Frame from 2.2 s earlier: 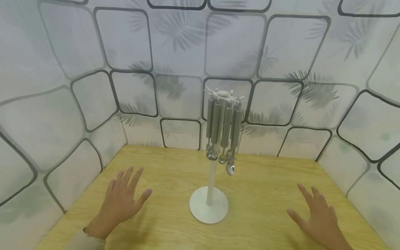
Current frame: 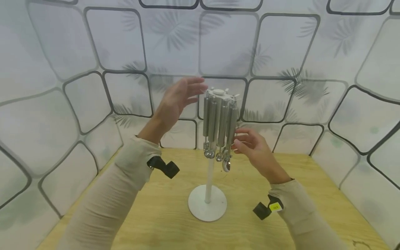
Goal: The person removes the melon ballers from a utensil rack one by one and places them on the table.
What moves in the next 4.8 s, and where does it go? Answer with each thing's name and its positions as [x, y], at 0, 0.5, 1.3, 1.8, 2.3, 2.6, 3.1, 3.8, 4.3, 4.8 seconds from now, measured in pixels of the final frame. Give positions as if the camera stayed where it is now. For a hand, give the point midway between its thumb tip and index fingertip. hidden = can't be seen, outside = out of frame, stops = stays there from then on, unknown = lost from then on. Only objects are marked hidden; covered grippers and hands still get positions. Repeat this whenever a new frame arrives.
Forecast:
large steel scoop: [231, 138] [229, 139] [231, 139] [234, 137] [243, 138] [250, 141] [261, 152] [270, 173] [268, 187] [263, 198]
left hand: [196, 82] [197, 82] [198, 82] [200, 83] [201, 83] [202, 84] [204, 86] stops
right hand: [235, 137] [230, 137] [229, 137] [234, 136] [241, 136] [248, 140] [258, 149] [268, 166] [266, 179] [261, 189]

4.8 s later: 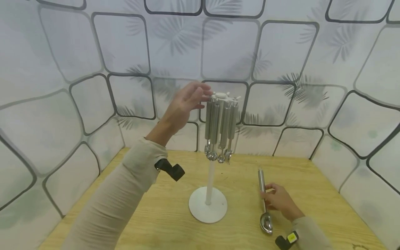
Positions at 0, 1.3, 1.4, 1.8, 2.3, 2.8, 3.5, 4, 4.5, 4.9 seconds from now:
right hand: [261, 191] [259, 201] [259, 201] [260, 198] [259, 176] [245, 151] [232, 137] [230, 135] [231, 135] [236, 131]

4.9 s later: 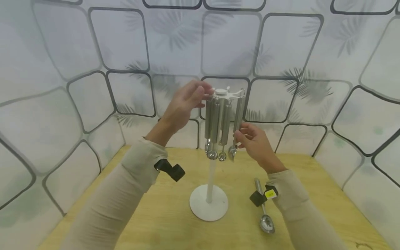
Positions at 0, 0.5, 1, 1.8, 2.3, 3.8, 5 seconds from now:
large steel scoop: [237, 128] [251, 136] [263, 151] [272, 173] [277, 189] [276, 205] [275, 205]
right hand: [237, 129] [249, 138] [261, 153] [269, 171] [275, 187] [274, 203] [248, 144]

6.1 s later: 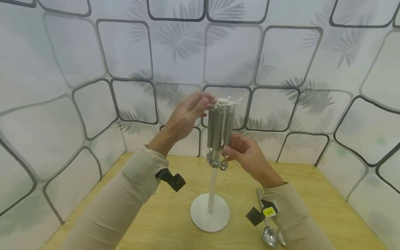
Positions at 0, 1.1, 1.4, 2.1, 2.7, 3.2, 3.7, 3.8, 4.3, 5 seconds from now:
small steel melon baller: [227, 139] [251, 147] [263, 157] [286, 183] [290, 203] [290, 211] [288, 209] [287, 209] [288, 214] [288, 214]
left hand: [211, 102] [211, 104] [211, 103] [210, 103] [210, 104] [211, 102] [208, 96] [207, 96] [211, 94] [210, 94]
right hand: [224, 145] [247, 152] [261, 159] [284, 182] [290, 201] [289, 210] [288, 210] [287, 210] [289, 203] [261, 159]

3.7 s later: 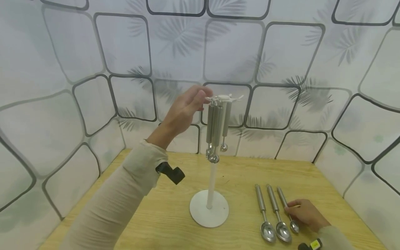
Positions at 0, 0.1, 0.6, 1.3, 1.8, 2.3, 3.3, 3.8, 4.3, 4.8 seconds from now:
medium steel melon baller: [216, 133] [216, 133] [216, 133] [216, 133] [216, 133] [216, 133] [225, 138] [240, 142] [265, 156] [285, 173]
right hand: [286, 208] [285, 208] [287, 201] [261, 159] [241, 140] [226, 133] [226, 136] [240, 139] [264, 150] [283, 168]

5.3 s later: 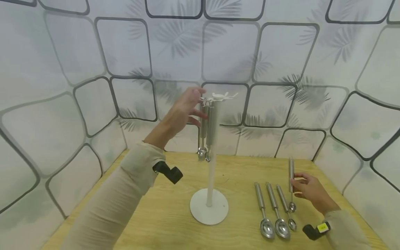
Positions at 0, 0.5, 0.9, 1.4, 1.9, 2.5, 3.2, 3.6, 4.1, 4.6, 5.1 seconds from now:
medium steel melon baller: [292, 184] [293, 196] [294, 200] [297, 204] [296, 206] [295, 206] [296, 207] [296, 207] [296, 207] hidden hidden
small steel melon baller: [211, 133] [211, 133] [211, 133] [211, 133] [211, 133] [211, 133] [211, 133] [211, 133] [211, 133] [211, 133] [224, 134]
left hand: [202, 92] [199, 92] [194, 92] [193, 94] [191, 89] [193, 86] [201, 85] [204, 86] [205, 88] [204, 85] [199, 85]
right hand: [290, 178] [291, 189] [293, 192] [293, 197] [293, 199] [292, 201] [292, 199] [287, 176] [263, 148] [242, 136] [225, 137]

